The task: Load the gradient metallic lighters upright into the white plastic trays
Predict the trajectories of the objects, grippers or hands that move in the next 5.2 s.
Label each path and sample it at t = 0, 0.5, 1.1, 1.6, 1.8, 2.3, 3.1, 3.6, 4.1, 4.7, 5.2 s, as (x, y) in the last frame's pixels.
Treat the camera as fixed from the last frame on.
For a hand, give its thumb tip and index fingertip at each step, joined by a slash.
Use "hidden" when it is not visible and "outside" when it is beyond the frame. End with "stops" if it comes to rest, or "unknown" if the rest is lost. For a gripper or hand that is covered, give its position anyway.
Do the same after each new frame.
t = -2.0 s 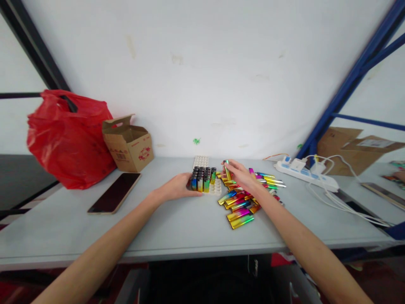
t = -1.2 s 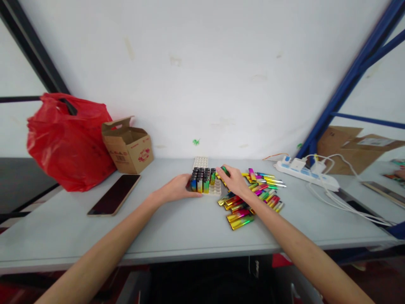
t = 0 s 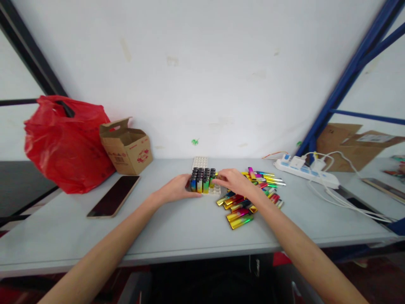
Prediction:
magenta-gold gradient lighter: (251, 173) (249, 168) (232, 167) (226, 169) (224, 170) (214, 180) stops
silver-gold gradient lighter: (273, 180) (273, 180) (273, 180) (273, 180) (273, 180) (273, 180) (272, 178) (268, 164) (231, 164) (228, 172) (227, 172)
right hand: (213, 179)/(221, 183) (248, 168)/(248, 167) (223, 164)/(230, 175) (219, 166)/(223, 174) (218, 169)/(223, 177) (212, 183)/(217, 187) (268, 174)/(266, 174) (265, 164)/(263, 164) (230, 155)/(229, 161) (225, 163)/(229, 177) (226, 163)/(220, 173)

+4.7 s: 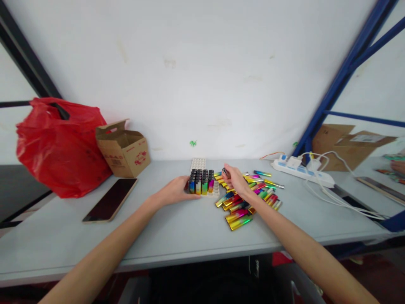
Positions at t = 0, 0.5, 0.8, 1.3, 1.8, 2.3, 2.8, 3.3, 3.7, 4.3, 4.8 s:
silver-gold gradient lighter: (227, 173) (225, 173) (220, 179) (211, 187) (210, 187) stops
blue-gold gradient lighter: (263, 173) (263, 173) (263, 173) (263, 173) (263, 173) (260, 170) (242, 161) (232, 171) (222, 176) (216, 178) (214, 177)
right hand: (223, 164)/(227, 179) (225, 164)/(219, 174) (215, 179)/(219, 183) (212, 187)/(213, 187) (239, 167)/(235, 168) (258, 171)/(257, 169) (236, 158)/(238, 167) (225, 168)/(232, 177) (222, 169)/(225, 178) (216, 178)/(220, 182) (229, 188)/(229, 187)

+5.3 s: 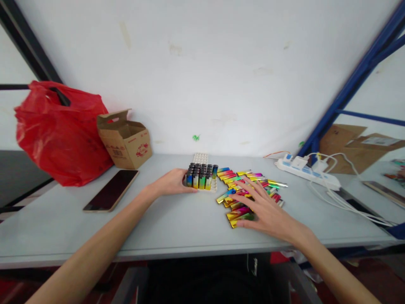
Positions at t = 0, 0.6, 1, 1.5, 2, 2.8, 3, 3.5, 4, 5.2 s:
red-gold gradient lighter: hidden hidden (222, 168) (222, 167) (231, 158) (230, 166) (228, 166) (224, 171) (215, 173) (212, 173)
green-gold gradient lighter: (240, 220) (238, 206) (240, 211) stops
magenta-gold gradient lighter: (238, 212) (236, 200) (235, 203) stops
blue-gold gradient lighter: (225, 196) (217, 189) stops
right hand: (238, 221)/(231, 195) (235, 205)/(233, 181) (229, 165)/(226, 164) (227, 168)/(227, 167) (234, 151)/(233, 155) (221, 163)/(228, 173) (219, 163)/(225, 172) (215, 170)/(222, 177) (213, 174)/(215, 175) (224, 156)/(225, 156)

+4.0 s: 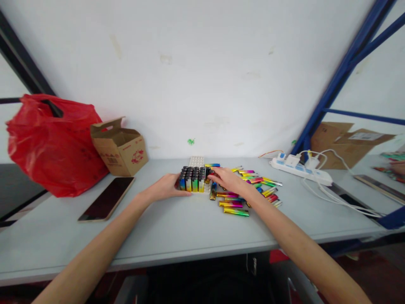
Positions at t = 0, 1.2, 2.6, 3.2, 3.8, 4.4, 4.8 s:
blue-gold gradient lighter: (213, 165) (218, 159) (222, 165) (210, 176) (207, 179) stops
magenta-gold gradient lighter: hidden hidden hidden hidden hidden (245, 159) (231, 163)
right hand: (208, 177)/(211, 178) (219, 158)/(220, 158) (215, 165)/(218, 172) (208, 177)/(209, 179) (231, 164)/(229, 165) (243, 160)/(244, 160) (233, 156)/(231, 157)

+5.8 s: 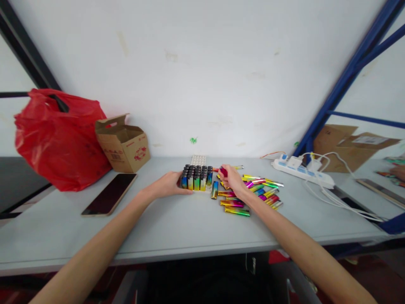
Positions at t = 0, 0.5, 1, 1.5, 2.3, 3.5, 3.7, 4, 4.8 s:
magenta-gold gradient lighter: (223, 172) (217, 177) (210, 180) stops
silver-gold gradient lighter: hidden hidden hidden hidden hidden (244, 162) (240, 164) (229, 166) (227, 171)
right hand: (219, 164)/(223, 177) (212, 172)/(216, 177) (207, 179)/(210, 179) (207, 179)/(210, 180) (210, 180)/(216, 182) (243, 162)/(244, 163) (238, 156)/(238, 164) (228, 160)/(227, 168) (220, 168)/(230, 178)

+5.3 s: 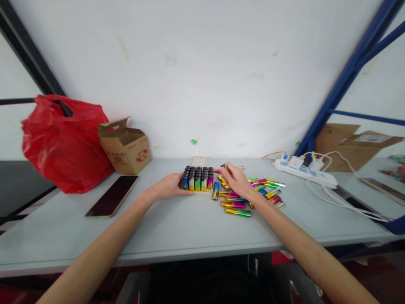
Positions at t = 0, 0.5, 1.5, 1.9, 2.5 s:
white plastic tray with upright lighters: (197, 186) (197, 186) (192, 187) (186, 181) (200, 166)
empty white plastic tray: (199, 161) (199, 161) (199, 162) (216, 168) (231, 158)
silver-gold gradient lighter: (204, 184) (204, 184) (197, 186) (192, 179) (204, 162)
silver-gold gradient lighter: (226, 171) (212, 184) (203, 187) (198, 179) (209, 162)
left hand: (194, 194)/(190, 184) (194, 194)/(192, 183) (185, 196)/(182, 185) (181, 189)/(176, 181) (198, 172)/(191, 167)
right hand: (220, 169)/(226, 177) (210, 184)/(218, 189) (203, 172)/(198, 166) (216, 175)/(213, 171) (229, 161)/(226, 155)

